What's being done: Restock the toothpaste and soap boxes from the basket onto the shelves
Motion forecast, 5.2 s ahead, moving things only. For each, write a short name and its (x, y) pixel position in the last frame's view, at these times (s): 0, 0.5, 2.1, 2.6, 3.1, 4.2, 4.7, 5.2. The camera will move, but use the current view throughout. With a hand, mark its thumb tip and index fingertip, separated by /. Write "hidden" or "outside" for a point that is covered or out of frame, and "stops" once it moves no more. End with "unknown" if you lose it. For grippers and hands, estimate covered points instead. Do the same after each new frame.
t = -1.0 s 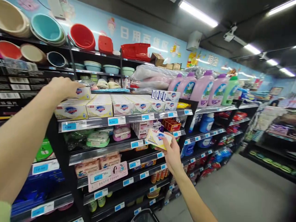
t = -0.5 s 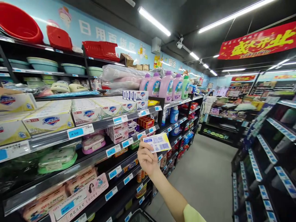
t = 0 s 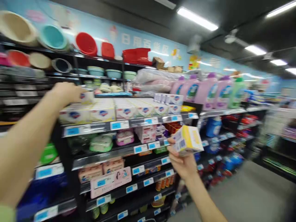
white and yellow soap box: (187, 140) (119, 93) (101, 96) stops
white and yellow soap box: (84, 96) (78, 98) (79, 96) stops
left hand: (85, 98)/(85, 93) (78, 99)/(84, 95) unknown
right hand: (177, 141)/(173, 138) (115, 95)/(118, 86) unknown

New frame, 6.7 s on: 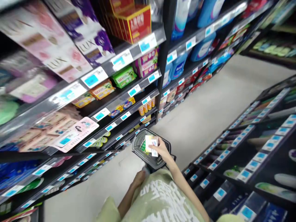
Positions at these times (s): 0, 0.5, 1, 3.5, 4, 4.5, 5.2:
white and yellow soap box: (152, 144) (139, 147) (122, 151) hidden hidden hidden hidden
white and yellow soap box: hidden hidden (124, 157) hidden hidden (47, 175) (64, 158)

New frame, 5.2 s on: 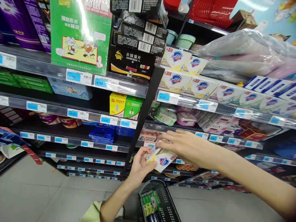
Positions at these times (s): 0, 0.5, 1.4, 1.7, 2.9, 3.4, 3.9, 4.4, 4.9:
white and yellow soap box: (161, 158) (153, 152) (164, 168) (162, 171) (197, 67) (192, 65) (192, 60) hidden hidden
left hand: (157, 164)/(150, 156) (161, 159)/(151, 143) (162, 165)/(153, 163) (155, 165)/(152, 170) unknown
right hand: (178, 152)/(157, 148) (162, 152)/(152, 141) (165, 156)/(159, 155) (161, 156)/(158, 158) (206, 64)/(203, 57) (210, 55)/(208, 49) (154, 187)/(149, 173) outside outside

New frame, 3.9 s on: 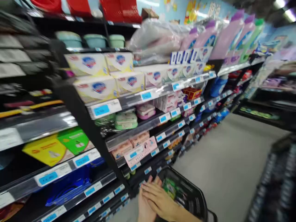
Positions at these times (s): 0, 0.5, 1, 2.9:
gray plastic shopping basket: (183, 197) (183, 197) (179, 194) (169, 199)
left hand: (146, 181)/(153, 178) (155, 190)/(154, 189) (179, 213)/(179, 213) (184, 206)/(184, 204)
right hand: (154, 202)/(142, 192) (203, 217)/outside (205, 216)/(204, 213) (204, 220)/outside

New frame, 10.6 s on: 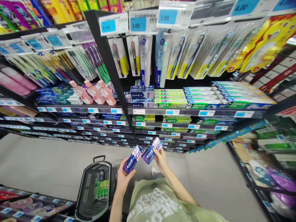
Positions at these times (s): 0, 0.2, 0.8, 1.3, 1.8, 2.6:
dark blue toothpaste box: (133, 160) (130, 163) (139, 162) (140, 160) (142, 161) hidden
dark blue toothpaste box: (152, 150) (158, 148) (162, 139) (165, 137) (168, 136) (167, 139)
left hand: (135, 168)/(129, 158) (131, 172)/(126, 162) (138, 170)/(135, 162) (138, 168)/(135, 161) (141, 170)/(137, 161) unknown
right hand: (153, 148)/(153, 145) (156, 147)/(158, 143) (161, 142)/(162, 134) (172, 134)/(163, 131) (169, 133)/(166, 130) (173, 131)/(171, 132)

